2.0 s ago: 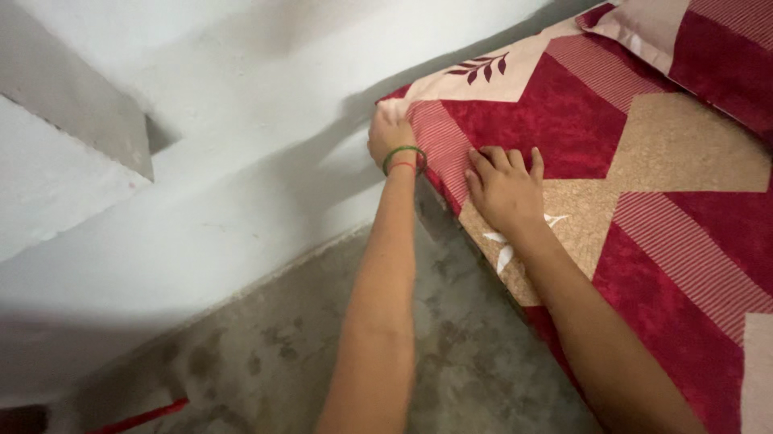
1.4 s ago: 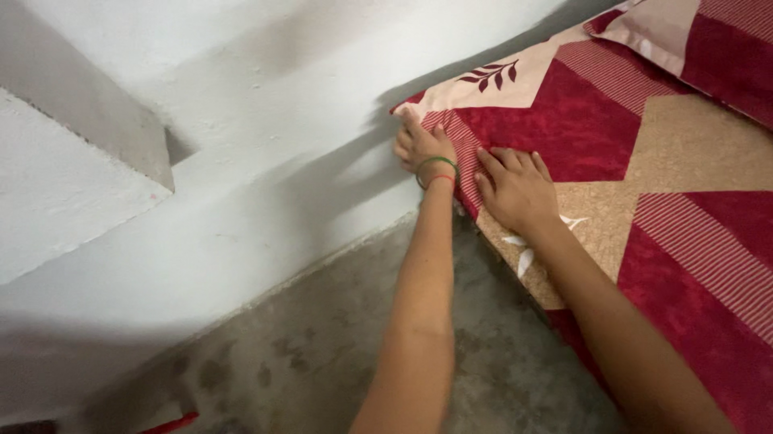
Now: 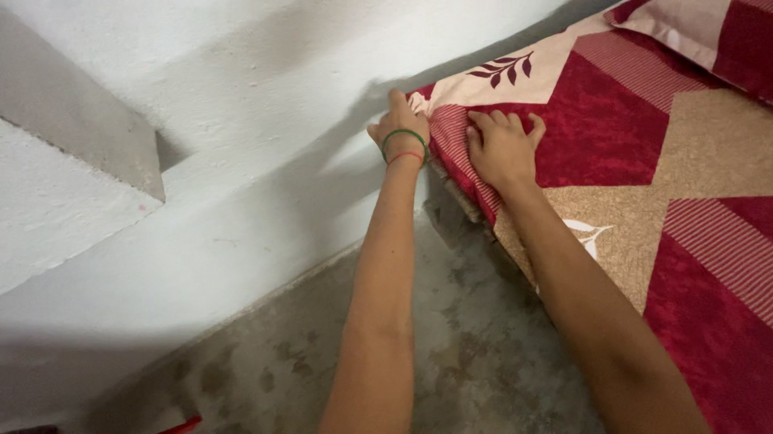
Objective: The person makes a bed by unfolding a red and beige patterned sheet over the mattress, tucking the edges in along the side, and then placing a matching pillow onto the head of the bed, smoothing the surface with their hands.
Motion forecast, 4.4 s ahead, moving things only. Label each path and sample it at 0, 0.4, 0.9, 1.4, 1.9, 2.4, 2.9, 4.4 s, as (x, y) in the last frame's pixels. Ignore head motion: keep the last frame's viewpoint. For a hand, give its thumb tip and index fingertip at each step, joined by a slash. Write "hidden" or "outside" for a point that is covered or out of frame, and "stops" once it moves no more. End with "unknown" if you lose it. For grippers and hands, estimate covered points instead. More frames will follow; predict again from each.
left hand: (421, 112)/(404, 103) (427, 140)/(423, 158) (448, 132)/(443, 145) (433, 124)/(438, 140) (448, 165)/(447, 175) (440, 160)/(443, 168) (425, 149)/(425, 161) (426, 123)/(419, 107)
right hand: (473, 129)/(473, 114) (468, 131)/(470, 120) (460, 162)/(474, 136) (471, 188)/(475, 155) (470, 190)/(474, 172) (469, 194)/(464, 166) (467, 196)/(462, 167) (461, 207)/(456, 177)

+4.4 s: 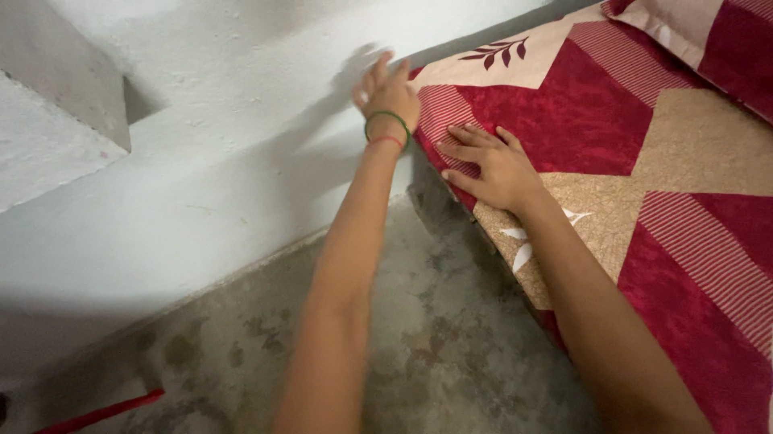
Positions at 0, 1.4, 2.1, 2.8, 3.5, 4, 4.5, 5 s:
red and beige patterned bed sheet: (634, 181) (645, 183) (656, 240) (678, 310) (691, 317) (684, 304) (685, 311) (680, 314)
left hand: (414, 88)/(409, 72) (428, 135)/(426, 148) (423, 147)/(424, 160) (427, 166)/(431, 179) (422, 187)/(421, 200) (427, 170)/(429, 178) (436, 174)/(430, 189) (443, 180)/(430, 139)
right hand: (444, 175)/(441, 145) (461, 149)/(454, 129) (439, 173)/(433, 146) (448, 262)/(441, 229) (461, 260)/(454, 229) (468, 250)/(475, 211) (455, 266)/(448, 233) (455, 256)/(457, 212)

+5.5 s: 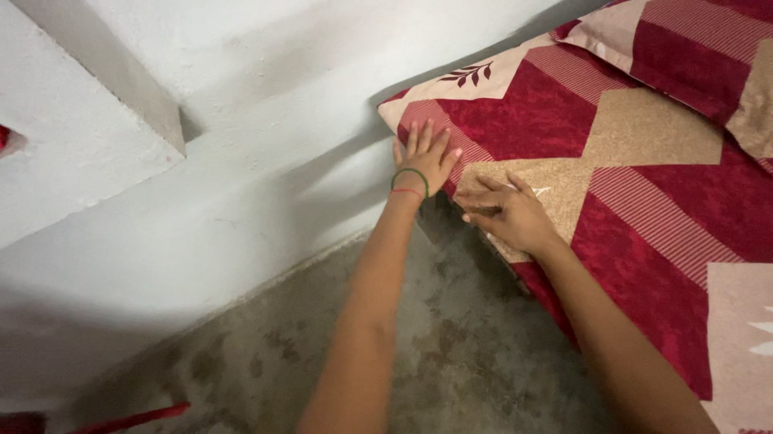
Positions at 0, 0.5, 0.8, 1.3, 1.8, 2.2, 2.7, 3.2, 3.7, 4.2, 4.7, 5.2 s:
red and beige patterned bed sheet: (634, 217) (628, 213) (631, 211) (649, 221) (673, 259) (715, 305) (772, 362) outside outside outside outside outside
left hand: (456, 148)/(444, 124) (470, 160)/(474, 140) (455, 165)/(456, 144) (462, 167)/(463, 146) (469, 174)/(468, 153) (533, 259)/(533, 227) (585, 342)/(599, 308) (597, 371)/(608, 332) outside/(742, 426) outside outside outside
right hand: (466, 222)/(459, 201) (472, 194)/(473, 171) (477, 200)/(474, 181) (469, 181)/(470, 156) (497, 242)/(497, 208) (546, 311)/(554, 271) (625, 380)/(630, 342) outside outside outside outside outside

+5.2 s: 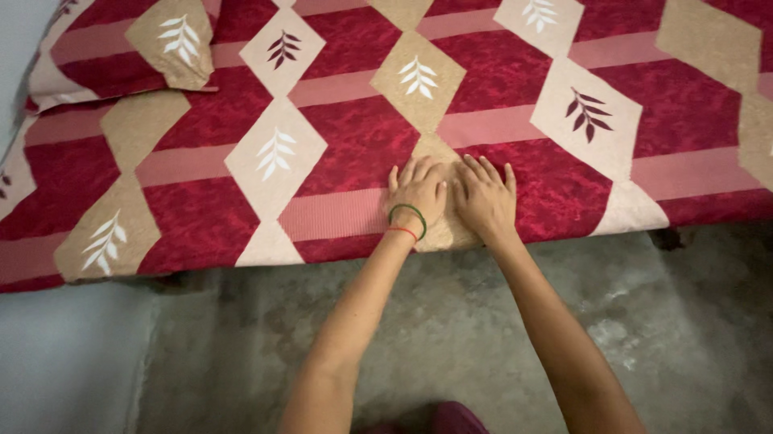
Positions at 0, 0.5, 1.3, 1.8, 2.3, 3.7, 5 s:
red and beige patterned bed sheet: (380, 127) (396, 99) (438, 87) (459, 71) (434, 59) (466, 82) (517, 92)
left hand: (443, 185)/(441, 166) (449, 162)/(448, 141) (526, 166)/(531, 141) (584, 168)/(585, 140) (565, 170)/(566, 135) (590, 222)/(626, 197) (619, 237)/(625, 228)
right hand: (456, 183)/(459, 163) (483, 156)/(500, 134) (579, 153)/(594, 132) (652, 146)/(659, 127) (609, 143)/(620, 126) (698, 197)/(748, 195) (769, 210)/(765, 197)

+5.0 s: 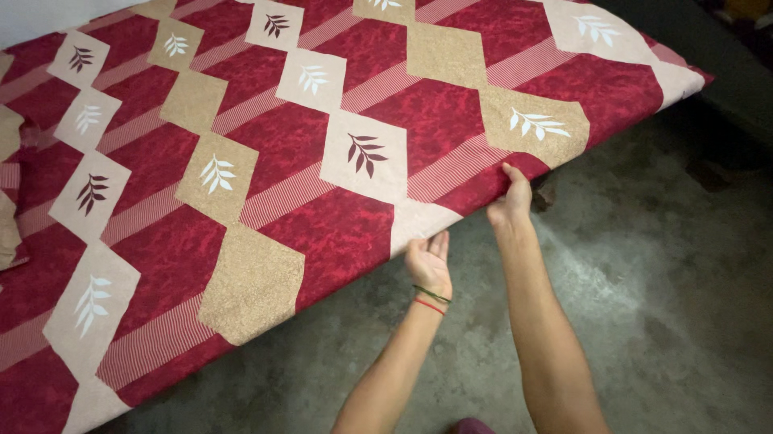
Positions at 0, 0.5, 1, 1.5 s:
red and beige patterned bed sheet: (272, 163) (265, 169) (256, 167) (240, 165)
left hand: (424, 237)/(430, 225) (393, 209)/(412, 187) (383, 227)/(404, 207) (389, 223)/(422, 239)
right hand: (506, 163)/(501, 154) (529, 149)/(497, 133) (512, 158)/(501, 149) (512, 154)/(527, 152)

